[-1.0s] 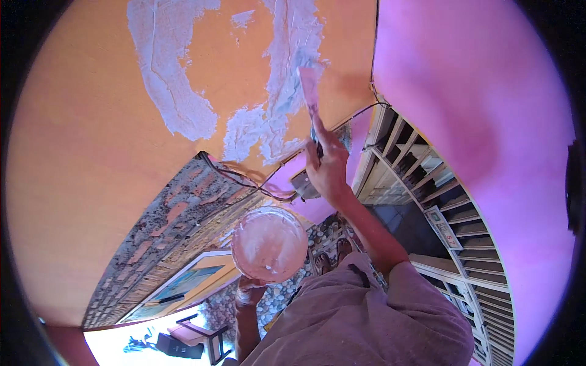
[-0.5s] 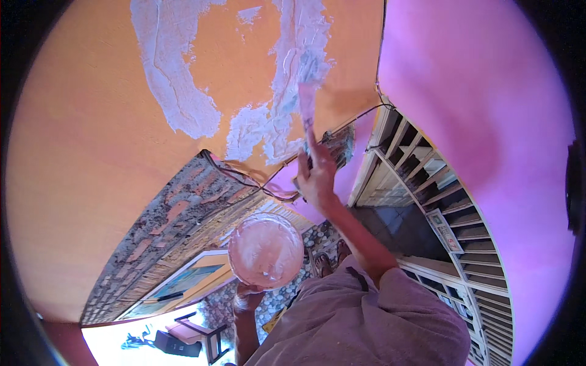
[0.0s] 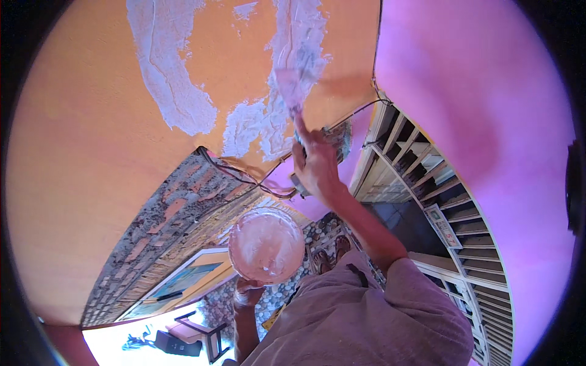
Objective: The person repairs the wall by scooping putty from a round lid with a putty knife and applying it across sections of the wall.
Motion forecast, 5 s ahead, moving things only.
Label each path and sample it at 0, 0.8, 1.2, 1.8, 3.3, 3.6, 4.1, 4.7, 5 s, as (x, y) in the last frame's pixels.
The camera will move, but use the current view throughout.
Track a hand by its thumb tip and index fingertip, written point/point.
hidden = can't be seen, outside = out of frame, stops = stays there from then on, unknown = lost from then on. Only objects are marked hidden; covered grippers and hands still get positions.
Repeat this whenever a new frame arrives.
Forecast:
putty knife: (294, 106) (295, 128) (309, 100) (286, 109) (301, 109) (292, 102) (299, 107) (306, 103) (285, 132)
round lid with putty: (266, 245) (267, 245) (266, 245) (260, 256) (261, 253) (261, 252) (259, 254) (259, 258) (262, 258)
left hand: (256, 284)/(257, 264) (255, 285)/(254, 263) (256, 285)/(255, 262) (252, 293)/(251, 273) (252, 290)/(252, 269) (251, 288)/(252, 268) (251, 290)/(251, 271) (251, 294)/(251, 275) (254, 292)/(254, 275)
right hand: (301, 145)/(301, 112) (305, 158)/(305, 127) (311, 136)/(313, 107) (277, 143)/(287, 116) (299, 149)/(298, 120) (294, 138)/(295, 104) (292, 142)/(302, 113) (298, 138)/(309, 107) (282, 165)/(288, 137)

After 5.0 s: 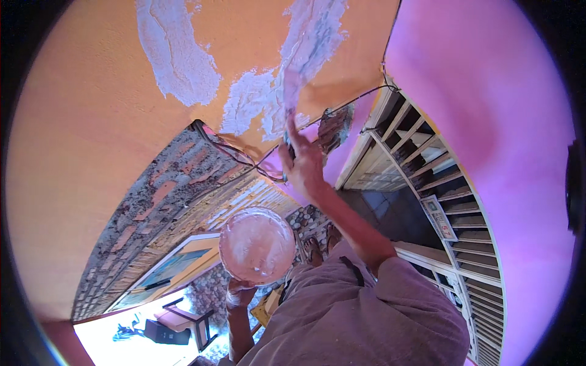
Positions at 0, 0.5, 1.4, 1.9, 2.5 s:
putty knife: (290, 108) (314, 79) (315, 84) (317, 74) (296, 127)
right hand: (285, 145)/(294, 115) (301, 112)/(316, 82) (301, 116)/(317, 87) (306, 110)/(319, 77) (294, 164)/(300, 129)

